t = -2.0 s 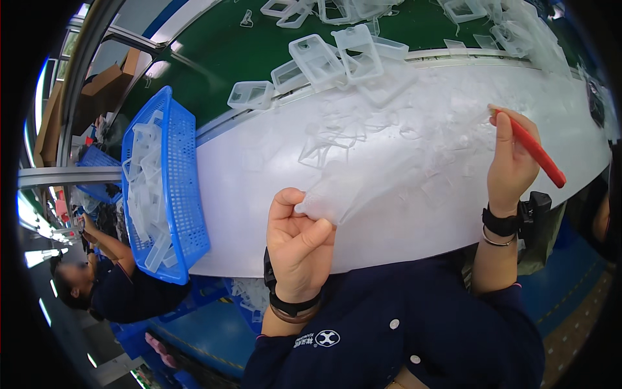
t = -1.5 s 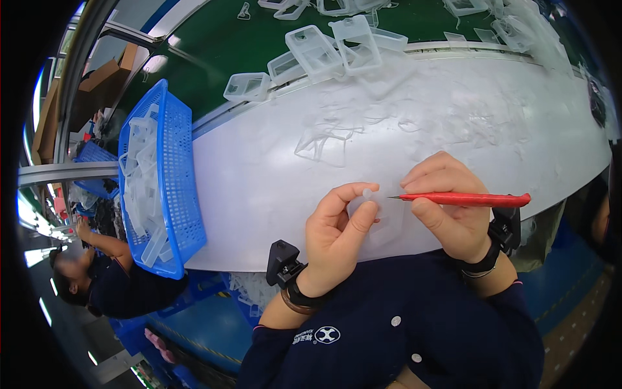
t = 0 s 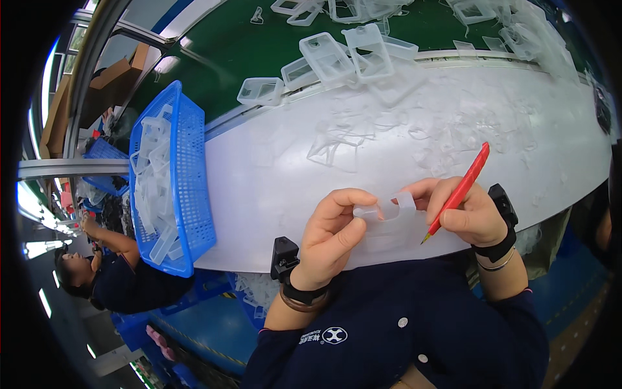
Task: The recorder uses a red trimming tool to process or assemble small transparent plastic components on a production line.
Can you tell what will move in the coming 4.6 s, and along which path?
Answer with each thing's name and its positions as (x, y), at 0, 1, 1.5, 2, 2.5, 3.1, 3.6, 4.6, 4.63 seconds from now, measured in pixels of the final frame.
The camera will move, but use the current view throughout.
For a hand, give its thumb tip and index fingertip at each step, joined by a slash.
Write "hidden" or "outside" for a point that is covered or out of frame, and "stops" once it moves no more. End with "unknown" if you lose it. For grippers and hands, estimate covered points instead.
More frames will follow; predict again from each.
red trimming knife: (459, 192) (475, 149) (456, 149) (466, 151) (433, 192) (444, 179) (439, 177) (455, 191) (455, 191)
translucent plastic case: (389, 219) (138, 138) hidden hidden hidden hidden hidden hidden hidden
translucent plastic case: (260, 91) (260, 91) (265, 93) (290, 119) (370, 179) (357, 170) (371, 177) (374, 206) (374, 206)
left hand: (361, 225)/(371, 200) (160, 177)/(154, 166) (250, 104)/(242, 92) (270, 143)/(255, 124) (349, 200)/(338, 166) (348, 189)/(330, 155) (369, 204)/(352, 165) (371, 215)/(354, 169) (370, 215)/(353, 169)
right hand: (438, 218)/(430, 219) (442, 153)/(439, 150) (425, 157)/(422, 155) (431, 160)/(428, 157) (389, 215)/(387, 207) (411, 196)/(406, 191) (404, 198)/(398, 196) (407, 209)/(405, 196) (406, 209)/(404, 196)

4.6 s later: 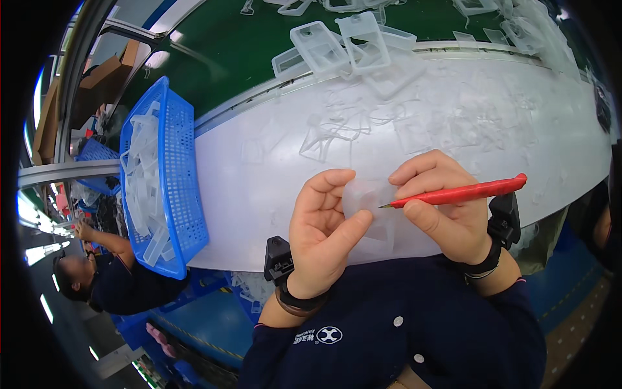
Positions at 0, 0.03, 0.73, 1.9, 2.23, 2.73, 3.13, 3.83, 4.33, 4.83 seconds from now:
red trimming knife: (457, 194) (457, 194) (462, 228) (455, 200) (425, 260) (479, 129) (471, 140) (466, 138) (470, 139) (452, 170)
translucent plastic case: (369, 209) (369, 209) (378, 209) (382, 223) (375, 220) (321, 205) (220, 257) hidden hidden hidden
translucent plastic case: (289, 63) (289, 63) (289, 63) (289, 63) (289, 63) (289, 63) (289, 63) (289, 63) (285, 56) (374, 151)
left hand: (365, 217)/(347, 169) (365, 217)/(347, 169) (365, 216)/(354, 176) (378, 221)/(381, 199) (378, 216)/(379, 201) (321, 201)/(318, 177) (236, 211)/(239, 168) (172, 139)/(175, 126) (278, 76)/(273, 72) (358, 188)/(349, 157)
right hand: (404, 212)/(402, 199) (404, 212)/(402, 198) (422, 180)/(430, 168) (405, 212)/(404, 200) (396, 219)/(397, 208) (443, 127)/(441, 123) (440, 139)/(435, 138) (441, 135)/(434, 135) (439, 138)/(436, 132) (407, 189)/(395, 175)

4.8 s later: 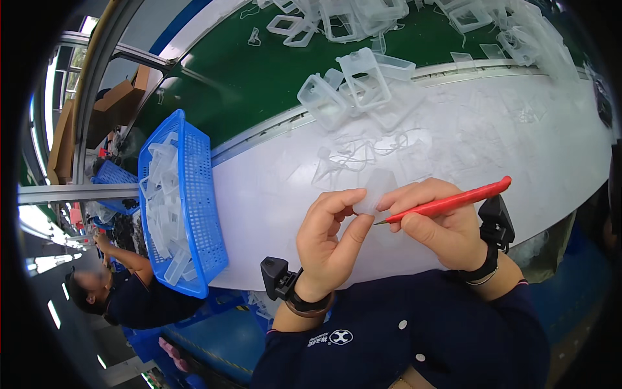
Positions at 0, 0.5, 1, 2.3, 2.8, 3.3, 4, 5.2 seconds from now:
red trimming knife: (447, 202) (444, 237) (485, 228) (454, 228) (437, 250) (493, 177) (452, 222) (446, 223)
translucent plastic case: (375, 193) (376, 234) (348, 217) (385, 234) (377, 232) (390, 237) (395, 248) (367, 205)
left hand: (366, 219)/(357, 191) (354, 231)/(342, 213) (306, 204)/(314, 186) (376, 237)/(359, 207) (381, 237)/(368, 213) (387, 242)/(384, 215) (388, 243)/(388, 226) (361, 234)/(340, 201)
right hand: (406, 221)/(396, 209) (410, 200)/(411, 191) (443, 229)/(444, 218) (404, 239)/(407, 226) (396, 240)/(400, 226) (464, 164)/(468, 157) (407, 238)/(406, 228) (402, 233)/(402, 226)

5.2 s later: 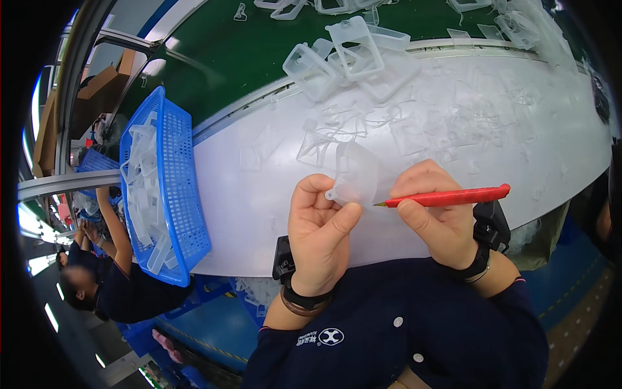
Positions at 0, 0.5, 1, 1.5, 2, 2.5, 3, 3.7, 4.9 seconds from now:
red trimming knife: (445, 197) (442, 206) (552, 140) (456, 170) (444, 201) (459, 154) (451, 146) (444, 173) (435, 174)
translucent plastic case: (356, 175) (361, 177) (348, 196) (362, 182) (349, 199) (125, 150) hidden hidden hidden
translucent plastic case: (311, 72) (311, 72) (311, 72) (311, 72) (311, 72) (311, 72) (311, 72) (372, 183) (367, 195)
left hand: (350, 210)/(325, 174) (358, 211)/(333, 180) (336, 216)/(313, 192) (320, 205)/(305, 177) (308, 204)/(296, 188) (147, 173)/(149, 161) (287, 79)/(283, 60) (365, 207)/(360, 179) (348, 208)/(331, 153)
right hand: (396, 209)/(396, 200) (387, 212)/(391, 199) (528, 108)/(527, 100) (442, 193)/(431, 197) (403, 225)/(404, 217) (428, 165)/(423, 164) (420, 159)/(417, 157) (404, 193)/(393, 185) (418, 192)/(407, 201)

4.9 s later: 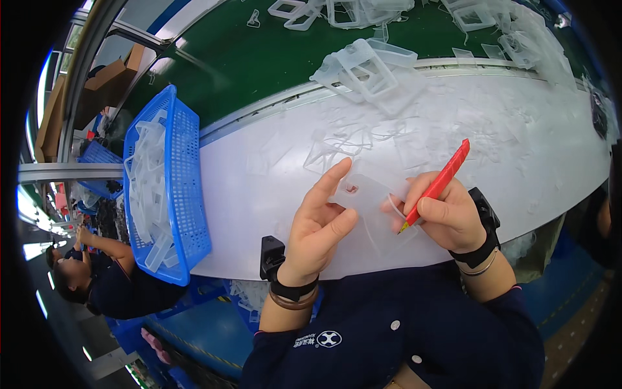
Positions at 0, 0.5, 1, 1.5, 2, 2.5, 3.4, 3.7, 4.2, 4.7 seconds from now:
red trimming knife: (437, 186) (449, 215) (470, 209) (469, 219) (446, 222) (540, 168) (458, 221) (454, 219) (455, 240) (470, 139)
translucent plastic case: (374, 202) (359, 191) (365, 204) (376, 213) (374, 217) (390, 236) (391, 237) (388, 238) (395, 246) (292, 226)
left hand: (354, 215)/(340, 162) (355, 209)/(333, 166) (348, 215)/(329, 177) (365, 224)/(357, 182) (375, 231)/(371, 189) (383, 241)/(386, 209) (387, 232)/(386, 216) (387, 234)/(385, 217) (384, 234)/(385, 221) (287, 230)/(288, 201)
right hand: (421, 201)/(410, 210) (409, 231)/(403, 220) (434, 183)/(436, 169) (419, 227)/(422, 214) (394, 228)/(400, 218) (494, 134)/(505, 123) (408, 228)/(410, 217) (406, 227)/(408, 216) (418, 206)/(426, 193) (442, 135)/(433, 131)

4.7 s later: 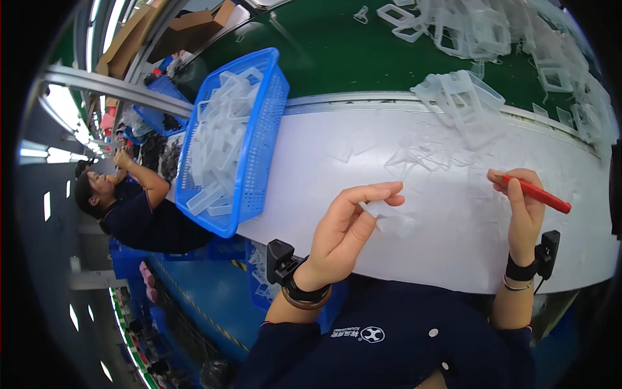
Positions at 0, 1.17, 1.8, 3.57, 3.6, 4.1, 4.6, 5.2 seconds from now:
red trimming knife: (533, 192) (538, 199) (548, 209) (548, 233) (543, 235) (529, 241) (502, 278) (523, 225)
translucent plastic case: (433, 95) (433, 95) (488, 186) (470, 241) (470, 242) (467, 247) (463, 241) (471, 230)
left hand: (373, 217)/(383, 192) (416, 88)/(417, 75) (473, 181)/(475, 154) (466, 234)/(470, 213) (466, 235)/(471, 215) (466, 237)/(472, 223) (467, 238)/(471, 225) (455, 205)/(459, 182)
right hand: (513, 180)/(506, 174) (518, 186)/(515, 182) (524, 204)/(518, 195) (518, 220)/(522, 213) (514, 223)/(517, 217) (497, 237)/(500, 227) (490, 233)/(504, 222) (512, 233)/(502, 233)

